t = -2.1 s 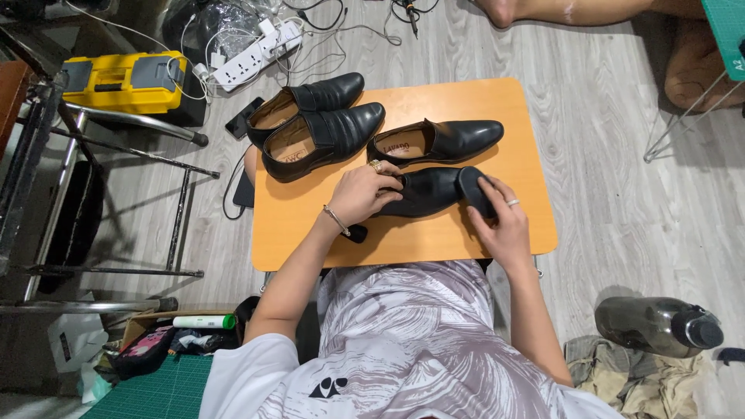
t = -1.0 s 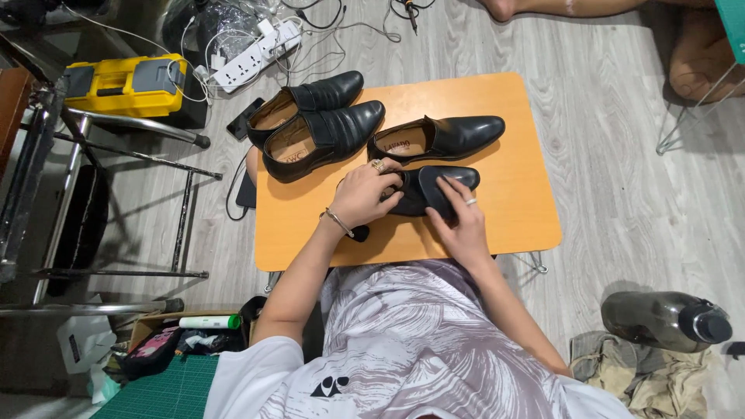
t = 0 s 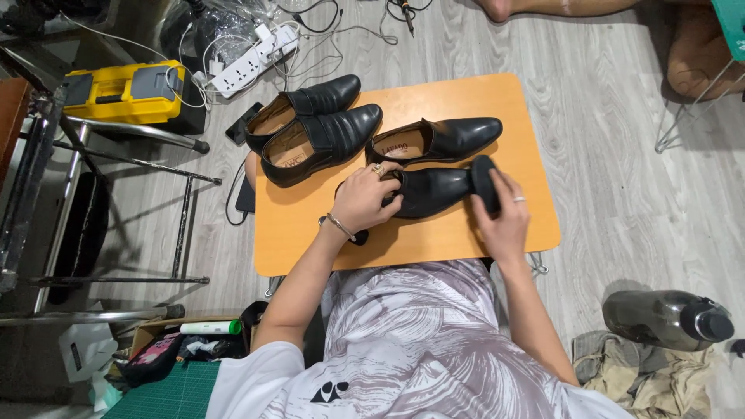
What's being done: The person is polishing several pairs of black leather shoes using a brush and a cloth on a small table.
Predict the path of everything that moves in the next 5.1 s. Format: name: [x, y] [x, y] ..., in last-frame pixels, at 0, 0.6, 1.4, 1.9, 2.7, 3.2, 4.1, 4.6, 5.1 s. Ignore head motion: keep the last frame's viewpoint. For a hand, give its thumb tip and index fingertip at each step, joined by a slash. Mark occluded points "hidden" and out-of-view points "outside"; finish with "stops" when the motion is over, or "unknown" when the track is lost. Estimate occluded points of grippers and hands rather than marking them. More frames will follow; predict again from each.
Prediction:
black oval shoe brush: [485, 185] [497, 184] [425, 192] [424, 186] [453, 185] [432, 186] [459, 184] [462, 186] [445, 189]
left hand: [398, 200]/[392, 194] [399, 199]/[395, 196] [401, 204]/[395, 196] [403, 204]/[392, 194] [405, 202]/[393, 189] [404, 201]/[392, 188] [405, 203]/[393, 191] [405, 203]/[393, 194] [408, 215]/[390, 196]
right hand: [471, 198]/[488, 170] [487, 191]/[502, 170] [420, 208]/[431, 178] [419, 201]/[430, 170] [443, 200]/[456, 172] [428, 200]/[438, 170] [445, 201]/[459, 173] [449, 201]/[464, 173] [436, 202]/[449, 172]

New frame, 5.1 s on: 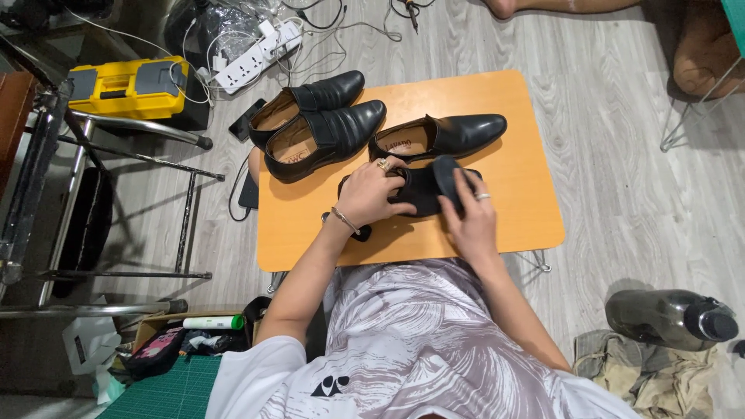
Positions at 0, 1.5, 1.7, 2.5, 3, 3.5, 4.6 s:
black leather loafer: [416, 192] [417, 192] [418, 192] [417, 195] [417, 198] [422, 198] [438, 210]
black oval shoe brush: [449, 186] [481, 186] [475, 187] [484, 191] [525, 191] [524, 189] [499, 201]
left hand: [412, 211]/[394, 192] [410, 222]/[395, 190] [411, 222]/[395, 191] [409, 224]/[393, 195] [413, 225]/[396, 202] [424, 229]/[410, 199] [416, 234]/[409, 156]
right hand: [440, 199]/[454, 169] [469, 201]/[484, 169] [464, 202]/[479, 169] [472, 204]/[488, 173] [502, 202]/[526, 176] [488, 212]/[512, 164] [446, 238]/[462, 196]

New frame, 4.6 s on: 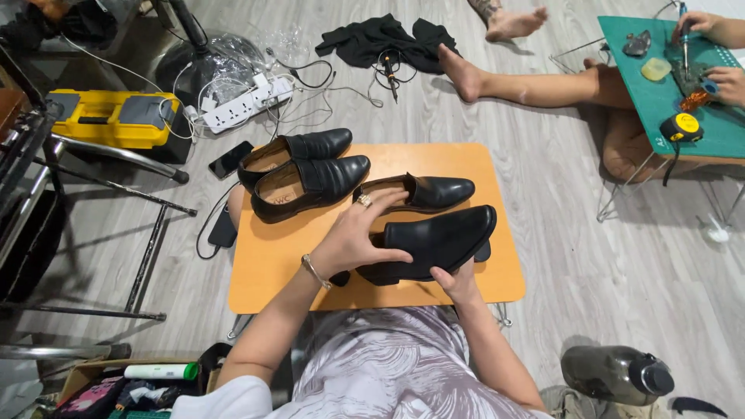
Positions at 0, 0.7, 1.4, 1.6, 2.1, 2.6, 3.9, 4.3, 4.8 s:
black leather loafer: [426, 244] [437, 230] [432, 225] [432, 227] [434, 225] [433, 225] [413, 194] stops
black oval shoe brush: [482, 250] [482, 250] [482, 250] [482, 250] [482, 250] [482, 250] [464, 229] [432, 225] [434, 227]
left hand: [411, 263]/[408, 192] [403, 269]/[399, 232] [411, 262]/[391, 238] [397, 270]/[393, 231] [385, 259]/[385, 229] [382, 255]/[387, 228] [381, 231]/[379, 220] [380, 226]/[381, 218] [378, 224]/[382, 216]
right hand: [428, 272]/[444, 235] [444, 254]/[457, 215] [412, 255]/[438, 219] [413, 254]/[439, 219] [406, 263]/[425, 227] [403, 262]/[414, 231] [462, 237]/[472, 216] [422, 242]/[433, 216] [427, 243]/[431, 219]

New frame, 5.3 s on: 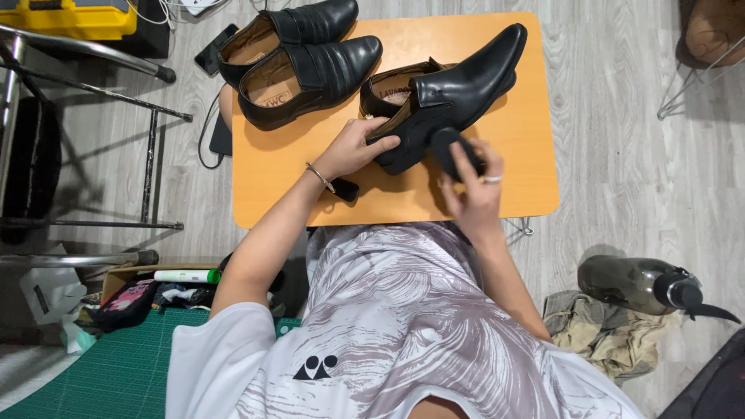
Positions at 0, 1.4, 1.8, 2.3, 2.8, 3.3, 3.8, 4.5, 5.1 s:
black leather loafer: [443, 101] [431, 112] [433, 112] [436, 113] [435, 111] [434, 114] [429, 116] [432, 121] [432, 122]
black oval shoe brush: [456, 155] [440, 157] [448, 158] [455, 149] [419, 167] [426, 171] [430, 170] [437, 171] [441, 177]
right hand: [442, 173]/[448, 145] [429, 179]/[437, 153] [438, 176]/[446, 148] [445, 168]/[451, 142] [414, 183]/[412, 159] [419, 193]/[419, 160] [422, 191]/[424, 158] [428, 193]/[430, 161] [431, 194]/[437, 167]

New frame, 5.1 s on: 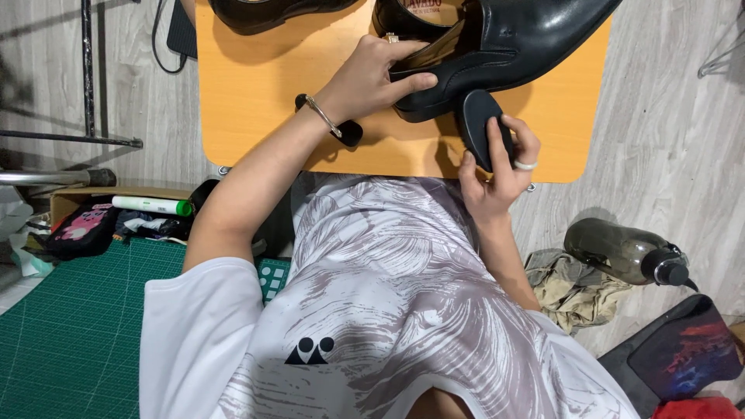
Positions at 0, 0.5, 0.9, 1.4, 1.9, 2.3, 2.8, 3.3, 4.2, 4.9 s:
black leather loafer: [498, 47] [496, 49] [496, 50] [495, 52] [494, 52] [495, 51] [496, 51] [495, 53] [497, 100] [478, 96]
black oval shoe brush: [485, 130] [467, 127] [468, 129] [452, 137] [463, 132] [452, 128] [436, 137] [431, 142] [610, 130] [606, 135]
left hand: [435, 80]/[435, 52] [434, 80]/[434, 50] [434, 80]/[434, 50] [433, 82]/[433, 52] [432, 81]/[432, 52] [434, 80]/[432, 53] [434, 80]/[433, 54] [433, 79]/[433, 58] [431, 115]/[437, 60] [407, 121]/[421, 65]
right hand: [466, 151]/[487, 118] [448, 148]/[468, 118] [448, 150]/[467, 121] [438, 155]/[456, 128] [442, 154]/[460, 125] [440, 152]/[453, 123] [431, 156]/[438, 132] [430, 157]/[436, 136] [579, 139]/[663, 101] [595, 134]/[660, 93]

